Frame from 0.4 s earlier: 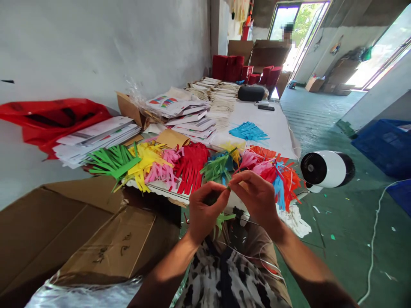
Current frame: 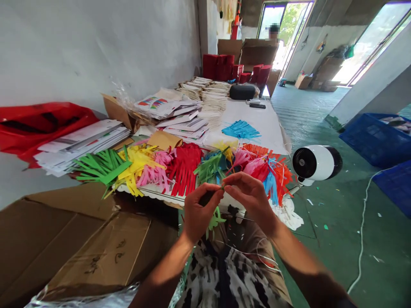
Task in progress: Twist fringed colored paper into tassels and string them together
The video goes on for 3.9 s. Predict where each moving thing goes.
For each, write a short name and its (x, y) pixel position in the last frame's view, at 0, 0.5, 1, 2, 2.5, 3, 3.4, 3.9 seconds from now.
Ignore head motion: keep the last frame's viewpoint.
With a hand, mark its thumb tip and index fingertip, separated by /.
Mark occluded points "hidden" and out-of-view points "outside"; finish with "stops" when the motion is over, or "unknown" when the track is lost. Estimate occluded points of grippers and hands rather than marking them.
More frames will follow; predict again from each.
light green paper tassel: (215, 218) (218, 214) (219, 220) (221, 222) (223, 223) (229, 211) (227, 211) (228, 215)
left hand: (225, 192)/(223, 193) (229, 194)/(228, 192) (230, 199)/(233, 206) (228, 199)/(228, 212) (227, 199)/(230, 213) (228, 193)/(227, 189) (230, 189)/(229, 185) (227, 189)/(227, 186)
right hand: (224, 189)/(225, 183) (228, 189)/(230, 191) (237, 182)/(238, 188) (234, 189)/(234, 190) (235, 189)/(234, 191) (230, 191)/(230, 191) (228, 195)/(227, 195) (227, 195)/(226, 195)

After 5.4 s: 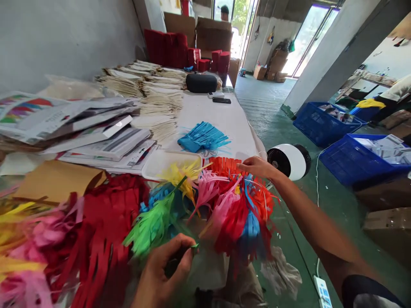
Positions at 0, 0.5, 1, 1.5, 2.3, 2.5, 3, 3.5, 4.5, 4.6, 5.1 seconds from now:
light green paper tassel: (193, 265) (202, 246) (197, 264) (191, 307) outside outside outside outside outside outside (233, 286)
string of multicolored tassels: (230, 214) (229, 213) (235, 221) outside outside outside outside outside outside outside (256, 278)
left hand: (196, 247)/(195, 258) (201, 232)/(202, 241) (206, 226)/(204, 230) (205, 216)/(204, 211) (217, 245)/(205, 222) (220, 254)/(206, 224) (211, 254)/(211, 249) (176, 235)/(173, 229) (247, 215)/(235, 211) (256, 204)/(246, 204) (270, 223)/(272, 231)
right hand: (235, 165)/(249, 172) (233, 172)/(238, 174) (237, 165)/(238, 168) (206, 224)/(213, 227) (213, 242)/(217, 243) (212, 248)/(218, 240) (215, 257)/(217, 251) (214, 252)/(215, 246) (251, 242)/(241, 250) (254, 239)/(243, 245) (257, 253)/(253, 256)

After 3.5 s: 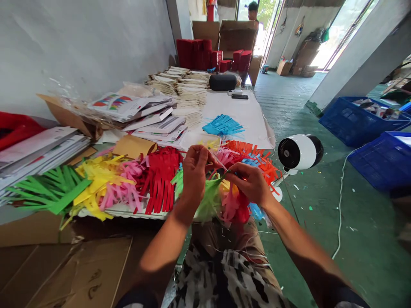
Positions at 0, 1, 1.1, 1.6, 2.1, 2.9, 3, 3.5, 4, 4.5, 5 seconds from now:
light green paper tassel: (209, 199) (227, 207) (226, 205) (235, 193) (233, 193) (226, 202) (226, 200) (229, 208) (228, 209) (226, 216) (226, 211)
string of multicolored tassels: (234, 204) (253, 200) (255, 199) (250, 194) (257, 195) (249, 201) (247, 200) (248, 204) stops
orange paper tassel: (268, 171) (268, 171) (268, 171) (270, 173) (249, 137) (231, 168) (221, 172) (230, 172) (222, 194) stops
left hand: (209, 148)/(206, 153) (246, 156)/(240, 159) (253, 152)/(248, 157) (269, 186)/(271, 190) (255, 120)/(247, 120) (233, 161)/(236, 159) (227, 160)/(229, 160) (241, 167)/(243, 166) (244, 170)/(243, 174) (241, 174)/(241, 178) (239, 171)/(237, 170)
right hand: (225, 176)/(226, 177) (248, 172)/(242, 181) (250, 172)/(244, 179) (252, 185)/(249, 186) (261, 175)/(258, 176) (258, 163)/(255, 168) (256, 163)/(253, 168) (251, 164)/(248, 167) (246, 166)/(243, 168) (244, 168)/(240, 172) (242, 167)/(240, 169)

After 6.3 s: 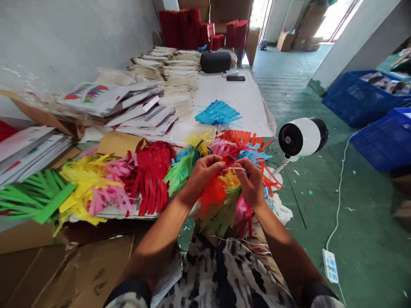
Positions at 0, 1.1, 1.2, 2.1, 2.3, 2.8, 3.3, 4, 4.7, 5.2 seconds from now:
left hand: (228, 164)/(225, 165) (231, 173)/(220, 170) (228, 172)/(217, 168) (217, 165)/(216, 169) (218, 167)/(215, 169) (217, 167)/(213, 168) (214, 167)/(213, 170) (210, 166)/(211, 170) (208, 167)/(207, 172) (215, 170)/(212, 170)
right hand: (235, 165)/(234, 172) (227, 167)/(229, 173) (225, 173)/(226, 175) (225, 168)/(225, 173) (224, 168)/(224, 172) (225, 168)/(225, 173) (222, 169)/(223, 171) (218, 173)/(220, 178) (217, 175)/(216, 179) (218, 173)/(219, 178)

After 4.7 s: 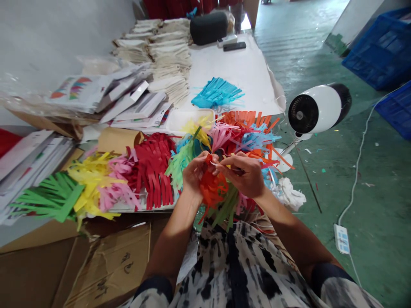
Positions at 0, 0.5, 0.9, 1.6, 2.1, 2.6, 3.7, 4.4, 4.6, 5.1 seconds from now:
light green paper tassel: (227, 208) (225, 210) (225, 209) (230, 198) (230, 202) (233, 198) (235, 196) (226, 202) (224, 198) (225, 202)
string of multicolored tassels: (245, 204) (243, 204) (241, 203) (247, 196) (245, 198) (248, 195) (251, 197) (247, 195) (244, 195) (240, 199)
orange paper tassel: (213, 186) (214, 187) (215, 189) (223, 198) (215, 186) (218, 183) (215, 187) (209, 184) (207, 187) (207, 201)
light blue paper tassel: (259, 141) (259, 141) (259, 141) (259, 141) (259, 141) (254, 126) (202, 100) (158, 115) (207, 157) (217, 164)
left hand: (207, 158)/(207, 162) (215, 160)/(212, 160) (216, 159)/(214, 161) (238, 168)/(240, 170) (245, 147)/(250, 149) (237, 138)/(247, 139) (182, 73)/(183, 80) (154, 104)/(155, 104) (214, 145)/(216, 142) (223, 155)/(224, 156)
right hand: (217, 166)/(217, 170) (218, 163)/(221, 168) (220, 164)/(222, 163) (254, 161)/(249, 164) (244, 173)/(241, 176) (247, 170)/(247, 172) (255, 151)/(251, 153) (253, 140)/(250, 143) (243, 140)/(241, 144) (224, 152)/(226, 152)

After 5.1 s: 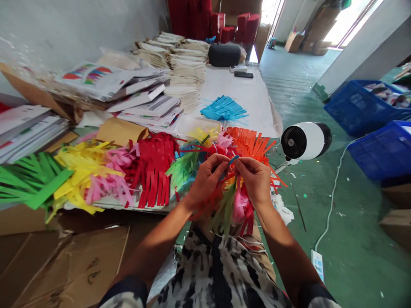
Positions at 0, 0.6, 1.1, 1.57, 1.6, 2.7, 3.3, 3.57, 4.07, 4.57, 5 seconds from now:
light green paper tassel: (227, 207) (228, 206) (229, 206) (229, 205) (229, 205) (228, 206) (229, 208) (230, 208) (238, 209) (244, 206) (245, 209)
string of multicolored tassels: (241, 206) (243, 203) (243, 202) (243, 203) (243, 203) (243, 206) (244, 207) (244, 207) (251, 202) (256, 201) (256, 202)
orange paper tassel: (209, 204) (210, 205) (211, 204) (210, 204) (210, 204) (210, 204) (211, 207) (213, 209) (223, 216) (223, 203) (221, 206)
light blue paper tassel: (225, 170) (226, 171) (224, 173) (223, 173) (223, 173) (218, 174) (223, 175) (228, 176) (237, 182) (226, 178) (221, 179)
red paper tassel: (215, 151) (215, 151) (215, 151) (215, 151) (215, 151) (215, 151) (215, 151) (215, 151) (215, 151) (215, 151) (204, 127)
left hand: (231, 163)/(231, 164) (232, 165)/(229, 168) (231, 163)/(228, 169) (230, 164)/(227, 170) (230, 164)/(228, 170) (227, 160)/(224, 163) (231, 161)/(229, 161) (230, 163)/(232, 161) (242, 192)/(237, 187) (211, 157)/(217, 145) (194, 111)/(191, 123)
right hand: (233, 161)/(233, 161) (232, 164)/(232, 163) (231, 164)/(231, 163) (230, 165)/(229, 165) (230, 165)/(230, 165) (231, 162)/(230, 167) (233, 164)/(231, 168) (232, 165)/(229, 162) (270, 155)/(266, 160) (271, 156)/(266, 161) (266, 156)/(262, 162)

